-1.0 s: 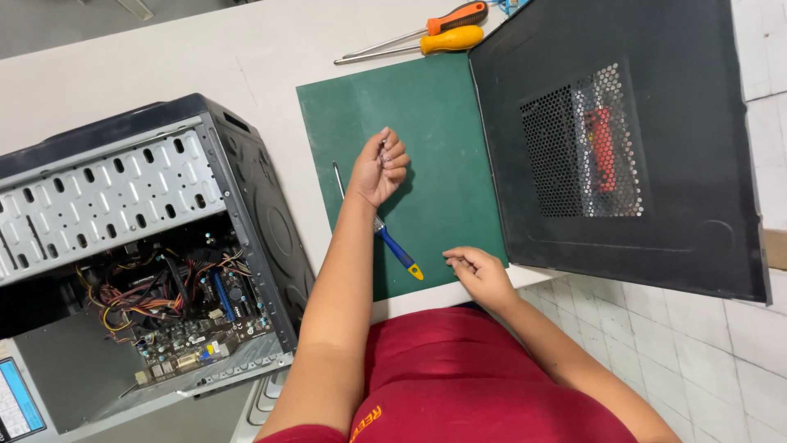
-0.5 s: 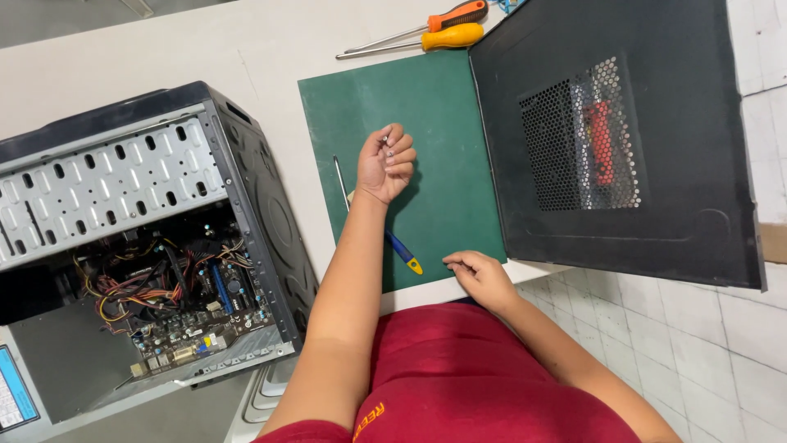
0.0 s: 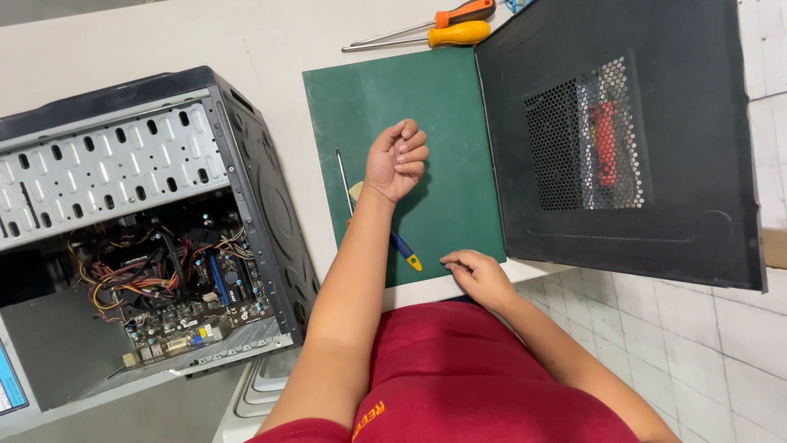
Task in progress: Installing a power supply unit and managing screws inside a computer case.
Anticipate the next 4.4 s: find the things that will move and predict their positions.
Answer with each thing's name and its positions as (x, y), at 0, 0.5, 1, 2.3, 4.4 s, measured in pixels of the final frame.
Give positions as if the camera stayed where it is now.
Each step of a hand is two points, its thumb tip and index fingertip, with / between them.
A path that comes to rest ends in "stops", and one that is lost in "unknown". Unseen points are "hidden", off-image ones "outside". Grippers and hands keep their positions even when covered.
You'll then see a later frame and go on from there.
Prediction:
orange and black screwdriver: (348, 201) (348, 201) (354, 227) (327, 227) hidden
left hand: (403, 124)/(403, 136) (392, 221)/(403, 237) (26, 440)/outside outside outside
right hand: (453, 266)/(442, 261) (372, 229)/(377, 243) (367, 237)/(383, 239) (340, 240)/(349, 247) (509, 116)/(513, 108)

